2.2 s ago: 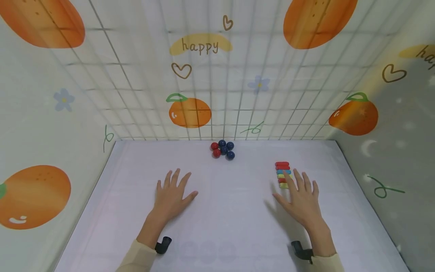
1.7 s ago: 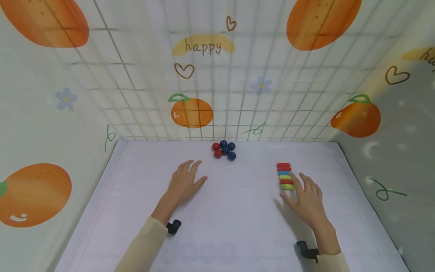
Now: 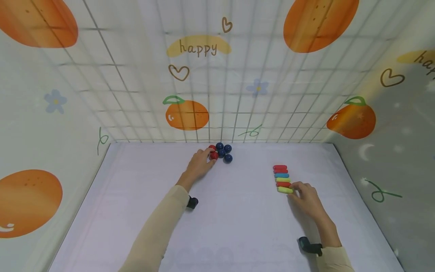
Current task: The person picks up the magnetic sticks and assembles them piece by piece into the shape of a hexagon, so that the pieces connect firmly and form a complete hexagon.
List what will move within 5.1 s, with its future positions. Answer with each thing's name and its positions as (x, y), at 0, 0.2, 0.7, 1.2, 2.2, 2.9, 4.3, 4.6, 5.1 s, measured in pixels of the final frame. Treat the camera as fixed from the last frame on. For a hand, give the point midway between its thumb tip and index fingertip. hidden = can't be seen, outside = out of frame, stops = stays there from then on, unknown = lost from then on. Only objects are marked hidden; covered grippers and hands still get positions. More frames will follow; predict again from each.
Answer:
red magnetic ball: (214, 156) (214, 156) (215, 157) (212, 160) (193, 184) (185, 192) (188, 195) (188, 197) (185, 202)
yellow magnetic stick: (285, 190) (285, 190) (285, 191) (283, 191) (247, 190) (226, 189) (201, 191) (200, 192) (197, 196)
left hand: (213, 155) (213, 156) (214, 157) (211, 161) (191, 184) (185, 192) (188, 196) (188, 199) (193, 197)
right hand: (288, 190) (288, 190) (287, 192) (284, 193) (249, 190) (228, 189) (203, 190) (203, 190) (200, 193)

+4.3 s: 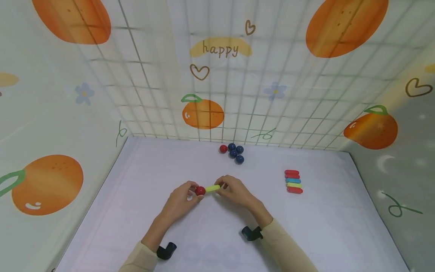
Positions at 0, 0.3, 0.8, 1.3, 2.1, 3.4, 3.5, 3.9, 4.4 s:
yellow magnetic stick: (213, 188) (212, 189) (209, 192) (208, 193) (205, 188) stops
dark blue magnetic ball: (239, 159) (239, 159) (239, 159) (239, 159) (239, 159) (240, 159) (240, 159) (237, 164) (226, 173)
right hand: (214, 188) (214, 188) (211, 191) (210, 191) (234, 166) (239, 159) (239, 160) (236, 165) (225, 173)

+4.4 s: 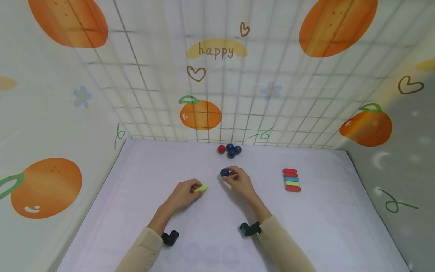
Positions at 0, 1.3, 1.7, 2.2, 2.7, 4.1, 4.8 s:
red magnetic ball: (192, 190) hidden hidden hidden (183, 199) stops
dark blue magnetic ball: (224, 173) (210, 182) (207, 183) (203, 181) stops
left hand: (202, 189) (204, 186) (205, 184) (202, 181) stops
right hand: (223, 173) (208, 183) (210, 183) (221, 182) (238, 183) (292, 187) (295, 189)

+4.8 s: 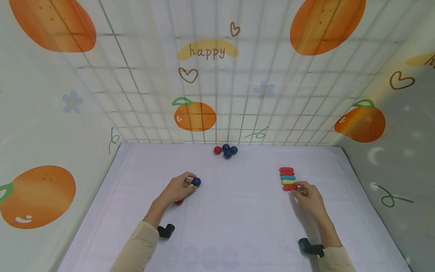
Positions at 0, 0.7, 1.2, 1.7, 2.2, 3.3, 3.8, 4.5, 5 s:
red magnetic stick: (290, 187) (289, 188) (287, 187) (268, 183) (246, 182) (214, 182) (211, 184) (209, 185) (203, 186)
right hand: (291, 187) (290, 190) (288, 190) (269, 184) (247, 182) (215, 182) (213, 184) (211, 184) (208, 184)

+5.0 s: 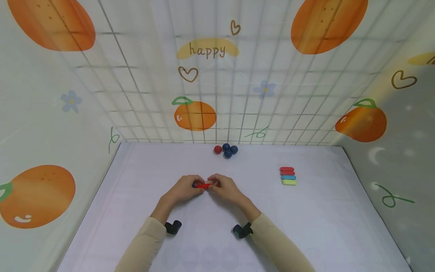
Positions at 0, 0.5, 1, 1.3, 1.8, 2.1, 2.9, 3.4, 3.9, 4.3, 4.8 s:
dark blue magnetic ball: (228, 154) (228, 154) (228, 154) (228, 154) (228, 154) (228, 154) (228, 161) (222, 174) (216, 181) (213, 183) (211, 184)
right hand: (208, 183) (214, 178) (227, 161) (229, 154) (227, 153) (227, 154) (227, 161) (220, 173) (215, 181) (212, 182) (210, 183)

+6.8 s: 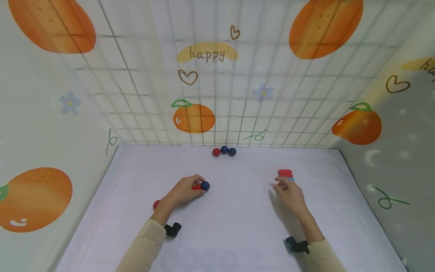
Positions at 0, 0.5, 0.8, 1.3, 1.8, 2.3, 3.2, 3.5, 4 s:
yellow magnetic stick: (287, 184) (287, 184) (287, 184) (287, 186) (280, 184) (255, 184) (226, 184) (221, 184) (216, 184)
right hand: (273, 183) (291, 182) (291, 184) (290, 185) (282, 185) (257, 184) (228, 184) (223, 184) (218, 184)

